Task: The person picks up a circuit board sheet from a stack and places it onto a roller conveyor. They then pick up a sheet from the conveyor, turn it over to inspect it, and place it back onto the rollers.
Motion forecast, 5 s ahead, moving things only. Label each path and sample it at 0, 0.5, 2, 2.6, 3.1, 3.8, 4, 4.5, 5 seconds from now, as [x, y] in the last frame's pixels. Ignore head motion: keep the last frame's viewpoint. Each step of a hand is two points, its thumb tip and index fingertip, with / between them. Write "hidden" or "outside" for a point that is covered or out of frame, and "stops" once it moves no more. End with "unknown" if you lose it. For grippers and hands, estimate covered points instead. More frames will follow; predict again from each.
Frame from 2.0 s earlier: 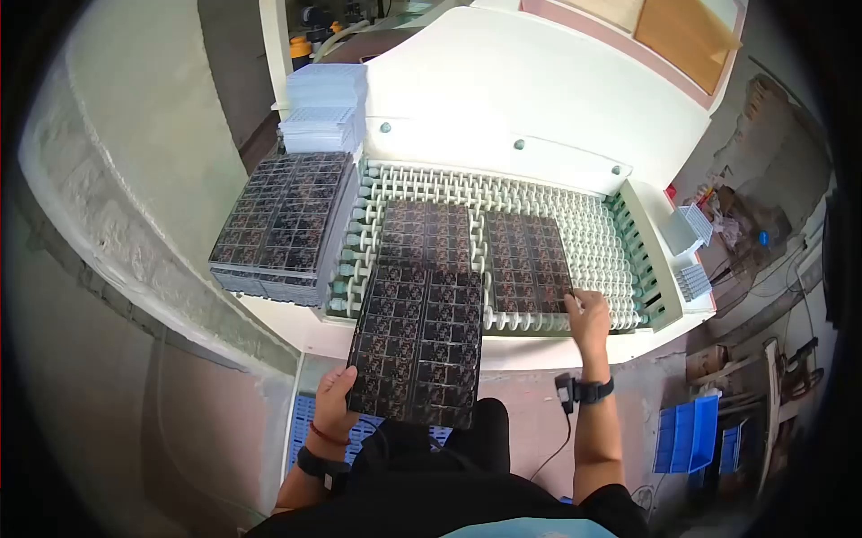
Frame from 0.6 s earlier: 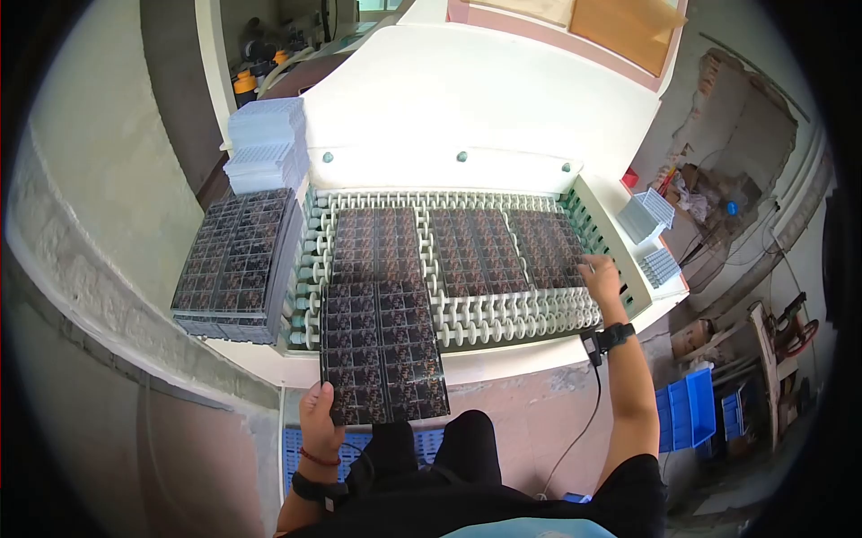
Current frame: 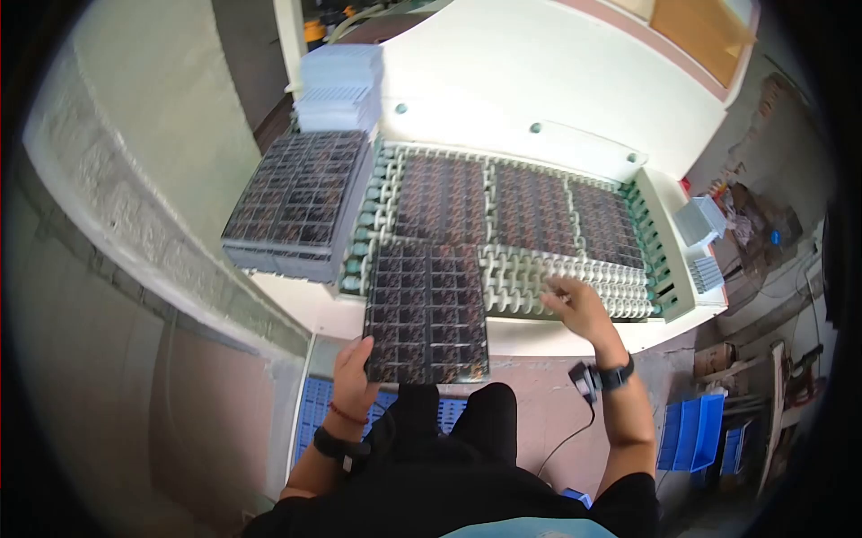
dark circuit board sheet: [427, 309] [484, 312] [533, 256] stops
dark circuit board sheet: hidden [418, 309] [439, 222] stops
dark circuit board sheet: [296, 186] [296, 186] [294, 190] [294, 191] [315, 193] [619, 258] [615, 254] [610, 238] [610, 238]
left hand: [373, 343]/[388, 340] [390, 337]/[399, 329] [254, 248]/[222, 237] [268, 260]/[240, 246] [259, 259]/[238, 241] [261, 253]/[248, 234] [242, 249]/[224, 231] [269, 259]/[240, 240] [260, 258]/[231, 246]
right hand: [543, 302]/[551, 281] [550, 361]/[545, 367] [421, 293]/[426, 303] [353, 218]/[362, 235] [396, 212]/[397, 225] [652, 298]/[656, 299] [638, 285]/[649, 281] [454, 235]/[461, 228] [358, 210]/[364, 227]

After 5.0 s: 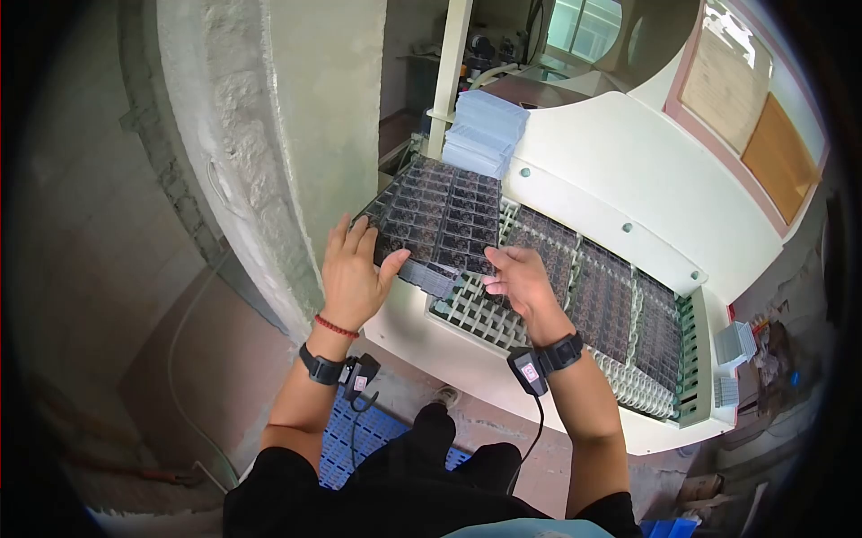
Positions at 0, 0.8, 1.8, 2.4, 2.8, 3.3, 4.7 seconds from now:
dark circuit board sheet: [656, 335] [656, 335] [662, 317] [669, 305] stops
dark circuit board sheet: [438, 215] [511, 368] [501, 357] [518, 354] [591, 368] [612, 294] [612, 294]
dark circuit board sheet: hidden hidden hidden [504, 334] [533, 327] [562, 274] [562, 274]
dark circuit board sheet: hidden [428, 207] [428, 207] [428, 207] [428, 207] [428, 207] [559, 346]
left hand: [400, 251]/[373, 229] [451, 395]/[471, 390] [444, 384]/[458, 382] [458, 371]/[467, 371] [457, 346]/[463, 351] [337, 255]/[321, 233] [501, 392]/[520, 375]
right hand: [490, 247]/[488, 262] [535, 423]/[527, 427] [635, 338]/[641, 324] [555, 406]/[549, 411] [612, 420]/[605, 425] [622, 418]/[610, 424] [595, 403]/[610, 395]

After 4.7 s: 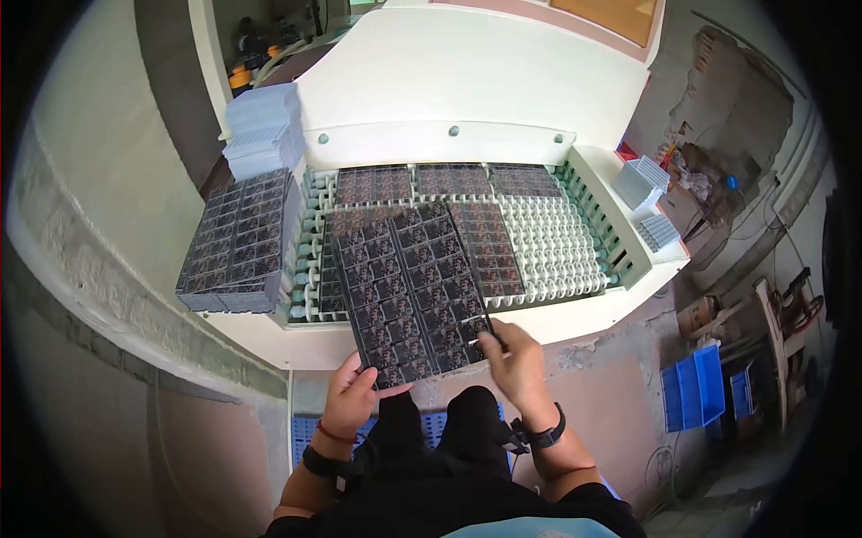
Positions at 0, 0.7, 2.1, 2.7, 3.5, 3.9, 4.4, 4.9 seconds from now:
dark circuit board sheet: [411, 292] [555, 233] [528, 201] stops
dark circuit board sheet: hidden [396, 336] [396, 345] [399, 340] [479, 293] [456, 228] stops
dark circuit board sheet: hidden hidden hidden hidden [363, 307] [350, 237] stops
dark circuit board sheet: [234, 231] [234, 231] [234, 231] [234, 231] [234, 231] [234, 231] [247, 234] [299, 289]
left hand: [374, 370]/[385, 343] [350, 395]/[364, 374] [356, 404]/[367, 388] [338, 392]/[357, 382] [309, 359]/[327, 353] [191, 334]/[177, 321] [229, 313]/[193, 300] [246, 373]/[273, 346]
right hand: [485, 331]/[498, 313] [598, 256]/[602, 251] [454, 395]/[452, 402] [470, 377]/[465, 387] [545, 328]/[535, 337] [561, 337]/[550, 345] [331, 247]/[337, 254] [377, 300]/[379, 308]

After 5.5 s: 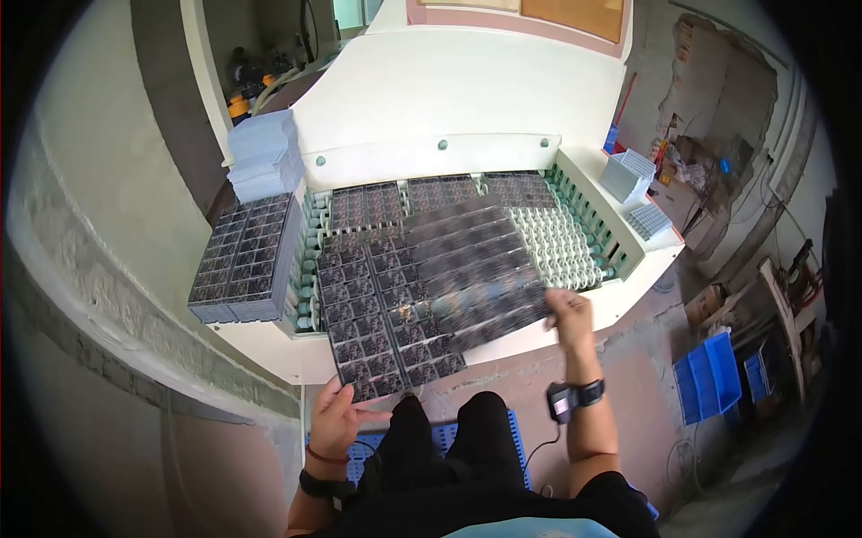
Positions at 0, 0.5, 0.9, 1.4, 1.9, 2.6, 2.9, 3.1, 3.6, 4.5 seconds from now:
dark circuit board sheet: [478, 269] [548, 245] [508, 221] stops
dark circuit board sheet: [384, 316] [383, 336] [350, 349] [327, 352] [333, 357] [378, 340] [370, 336] [369, 331] [371, 318] [353, 261]
dark circuit board sheet: [242, 249] [242, 249] [242, 249] [244, 253] [369, 273] [486, 320] [475, 317] [473, 311] [468, 297] [391, 282]
left hand: [350, 386]/[359, 362] [343, 402]/[357, 385] [335, 407]/[350, 395] [324, 410]/[338, 397] [330, 410]/[343, 397] [341, 401]/[355, 388] [332, 394]/[346, 381] [330, 387]/[344, 374] [324, 372]/[338, 363] [240, 362]/[236, 350]
right hand: [550, 293]/[545, 295] [586, 261]/[593, 260] [382, 311]/[386, 297] [279, 277]/[291, 269] [453, 280]/[451, 278] [552, 363]/[551, 365] [547, 355]/[545, 356] [548, 349]/[545, 350] [547, 336]/[539, 338] [555, 334]/[548, 333]

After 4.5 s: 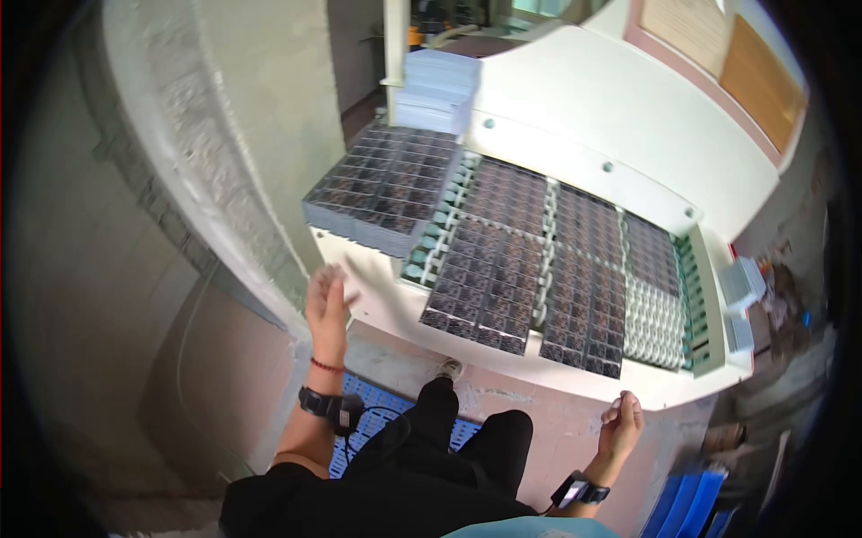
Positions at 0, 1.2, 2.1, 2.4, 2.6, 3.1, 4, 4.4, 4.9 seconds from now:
dark circuit board sheet: [384, 175] [655, 298] [659, 251] stops
dark circuit board sheet: hidden [391, 176] [386, 181] [400, 183] [428, 205] [512, 323] [495, 341] [497, 339] [566, 351]
left hand: [334, 281]/[333, 266] [314, 201]/[316, 187] [343, 223]/[312, 202] [366, 251]/[337, 220] [364, 276]/[355, 249] [444, 365]/[471, 358] [434, 375]/[454, 371] [435, 371]/[449, 368] [434, 351]/[449, 353]
right hand: [629, 396]/[624, 392] [687, 356]/[684, 355] [533, 275]/[538, 269] [456, 204]/[454, 215] [488, 237]/[483, 247] [552, 386]/[546, 387] [526, 400]/[521, 405] [535, 402]/[528, 405] [586, 412]/[584, 417]

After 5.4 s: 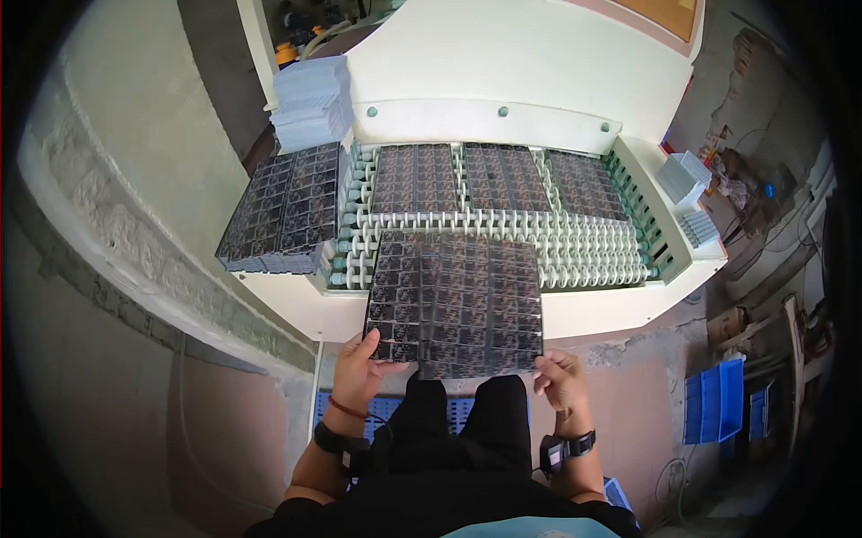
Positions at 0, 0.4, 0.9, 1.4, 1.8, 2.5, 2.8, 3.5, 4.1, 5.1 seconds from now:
dark circuit board sheet: [485, 304] [534, 267] [616, 267] [607, 234] stops
dark circuit board sheet: [451, 309] [489, 264] [522, 235] stops
dark circuit board sheet: [397, 296] [410, 274] [410, 261] [416, 201] stops
dark circuit board sheet: [282, 202] [282, 202] [282, 202] [282, 202] [289, 207] [341, 232] [422, 295] [422, 312] [427, 321] [460, 315]
left hand: [374, 332]/[387, 327] [360, 308]/[374, 305] [338, 315]/[361, 321] [211, 297]/[207, 286] [229, 258]/[219, 259] [276, 327]/[275, 298] [362, 354]/[384, 333] [385, 370]/[402, 356] [376, 370]/[394, 361] [361, 342]/[378, 340]
right hand: [539, 358]/[537, 364] [576, 320]/[573, 327] [656, 312]/[649, 314] [665, 291]/[665, 293] [464, 278]/[470, 281] [412, 252]/[409, 257] [501, 344]/[494, 344] [494, 362]/[490, 357] [492, 368]/[489, 366] [525, 361]/[522, 359]

